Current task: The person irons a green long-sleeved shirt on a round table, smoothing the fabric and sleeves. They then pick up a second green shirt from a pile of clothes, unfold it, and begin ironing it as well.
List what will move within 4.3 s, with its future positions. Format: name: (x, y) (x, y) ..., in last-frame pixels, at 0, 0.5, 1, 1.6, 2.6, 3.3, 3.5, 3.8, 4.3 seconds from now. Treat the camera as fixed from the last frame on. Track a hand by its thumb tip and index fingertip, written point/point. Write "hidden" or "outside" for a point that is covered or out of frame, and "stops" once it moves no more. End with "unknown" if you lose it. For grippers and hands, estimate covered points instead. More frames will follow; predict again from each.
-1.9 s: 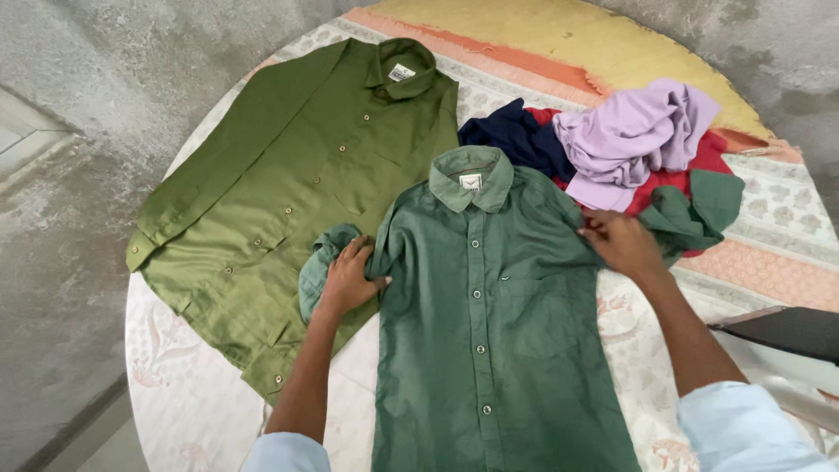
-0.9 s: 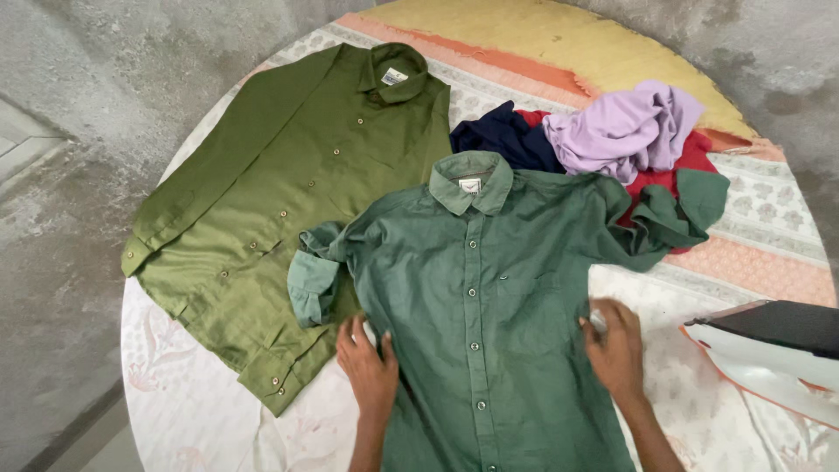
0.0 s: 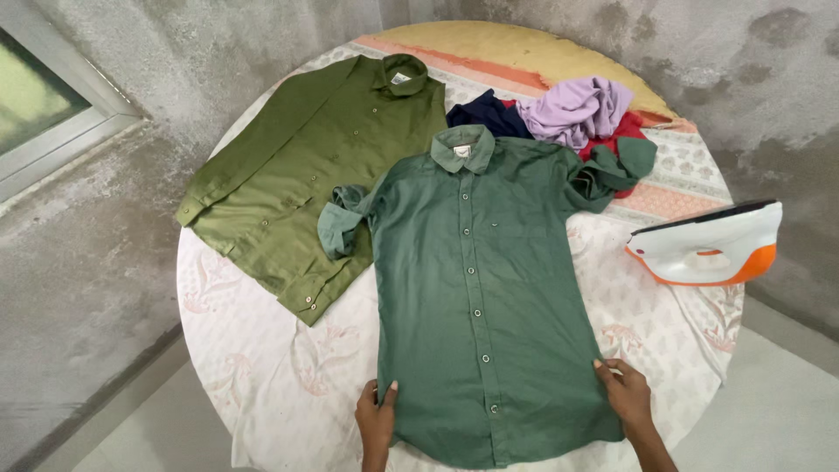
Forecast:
left hand: (394, 385)/(386, 388) (398, 409)/(388, 418) (402, 441)/(395, 437) (445, 407)/(437, 375) (481, 341)/(470, 315) (463, 277)/(455, 255) (408, 267)/(395, 246) (445, 261)/(435, 239) (419, 252)/(402, 231)
right hand: (597, 364)/(600, 367) (602, 378)/(607, 386) (606, 419)/(611, 417) (539, 383)/(541, 358) (494, 342)/(488, 317) (484, 280)/(483, 257) (524, 267)/(529, 243) (484, 266)/(486, 243) (523, 259)/(529, 232)

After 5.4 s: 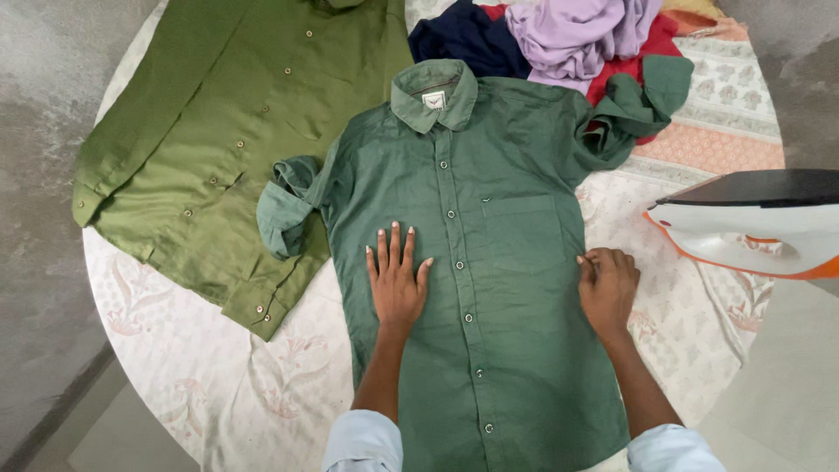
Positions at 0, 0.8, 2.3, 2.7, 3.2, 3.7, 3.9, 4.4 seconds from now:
dark green button-up shirt: (459, 260) (453, 253) (452, 249) (452, 249) (452, 249) (452, 249) (452, 249) (464, 296)
left hand: (427, 259)/(409, 230) (356, 177)/(343, 156) (406, 174)/(390, 143) (405, 173)/(389, 142) (389, 152)/(363, 121) (402, 231)/(378, 204) (398, 309)/(372, 285) (376, 390)/(358, 374)
right hand: (584, 261)/(590, 255) (487, 168)/(492, 140) (455, 154)/(455, 123) (487, 141)/(488, 110) (468, 141)/(474, 109) (481, 185)/(488, 153) (499, 258)/(507, 224) (539, 354)/(553, 321)

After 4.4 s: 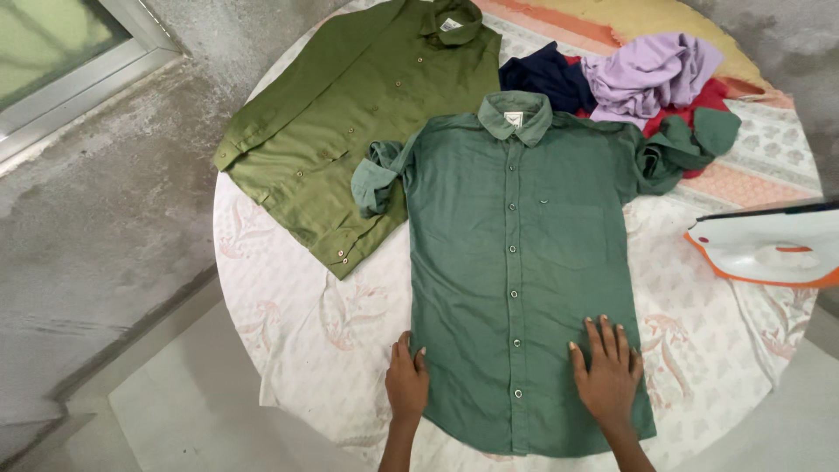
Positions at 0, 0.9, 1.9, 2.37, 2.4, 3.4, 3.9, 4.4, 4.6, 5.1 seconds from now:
dark green button-up shirt: (514, 286) (521, 297) (520, 312) (515, 263) (514, 264) (513, 267) (518, 302) (521, 308) stops
left hand: (420, 352)/(407, 335) (409, 403)/(410, 412) (476, 350)/(469, 322) (397, 206)/(393, 174) (397, 202)/(393, 170) (400, 249)/(382, 233) (424, 360)/(412, 356) (415, 388)/(403, 391) (411, 400)/(396, 399) (410, 434)/(394, 417)
right hand: (574, 348)/(592, 320) (650, 424)/(662, 440) (530, 337)/(535, 308) (500, 275)/(509, 250) (500, 276)/(509, 250) (498, 278)/(507, 253) (513, 300)/(524, 268) (626, 369)/(658, 356) (633, 395)/(650, 392) (661, 451)/(671, 449)

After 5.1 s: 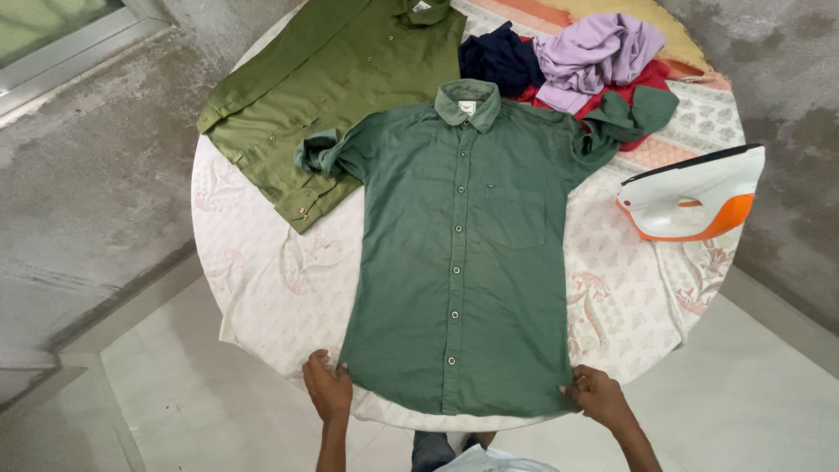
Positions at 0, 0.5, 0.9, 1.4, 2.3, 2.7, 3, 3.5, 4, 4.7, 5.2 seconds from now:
white and orange iron: (691, 197) (691, 197) (691, 197) (691, 197) (691, 197) (649, 213) (543, 309) (505, 289) (481, 342) (497, 366) (515, 351)
left hand: (342, 367)/(328, 352) (474, 350)/(463, 318) (458, 366)/(436, 332) (458, 368)/(454, 322) (490, 372)/(482, 337) (488, 366)/(484, 333) (477, 358)/(479, 336) (445, 366)/(464, 337) (442, 368)/(447, 338) (444, 369)/(448, 340) (440, 353)/(459, 324)
right hand: (561, 386)/(572, 386) (481, 340)/(480, 309) (506, 319)/(512, 288) (494, 362)/(493, 328) (663, 254)/(708, 241) (658, 229)/(669, 226) (549, 281)/(554, 288) (497, 261)/(512, 258) (479, 323)/(497, 314) (496, 351)/(514, 345) (511, 329)/(529, 328)

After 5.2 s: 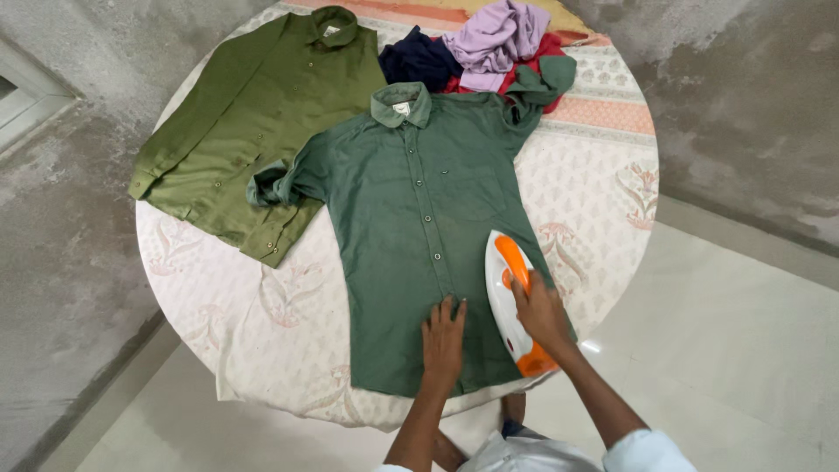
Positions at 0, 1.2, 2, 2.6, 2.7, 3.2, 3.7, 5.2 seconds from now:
white and orange iron: (519, 302) (515, 222) (467, 208) (463, 152) (473, 156) (487, 156) (482, 154) (462, 130)
left hand: (452, 329)/(462, 295) (475, 294)/(474, 285) (432, 224)/(430, 186) (432, 226)/(425, 176) stops
right hand: (511, 279)/(526, 276) (500, 195)/(508, 204) (454, 191)/(464, 198) (456, 127)/(468, 137) (468, 133)/(478, 142) (482, 134)/(492, 139) (474, 130)/(485, 136) (450, 106)/(456, 113)

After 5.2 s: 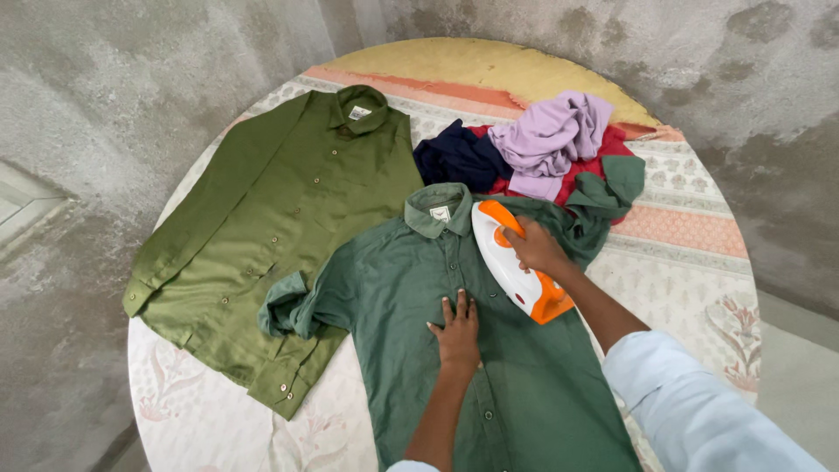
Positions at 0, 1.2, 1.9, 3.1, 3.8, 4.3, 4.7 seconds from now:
white and orange iron: (516, 260) (529, 274) (520, 291) (566, 351) (616, 463) outside outside
left hand: (475, 365)/(469, 300) (479, 365)/(471, 302) (474, 365)/(466, 302) (465, 349)/(475, 309) outside outside outside
right hand: (502, 231)/(506, 234) (518, 244)/(528, 246) (511, 265)/(523, 247) (560, 326)/(576, 319) (608, 438)/(621, 424) outside outside

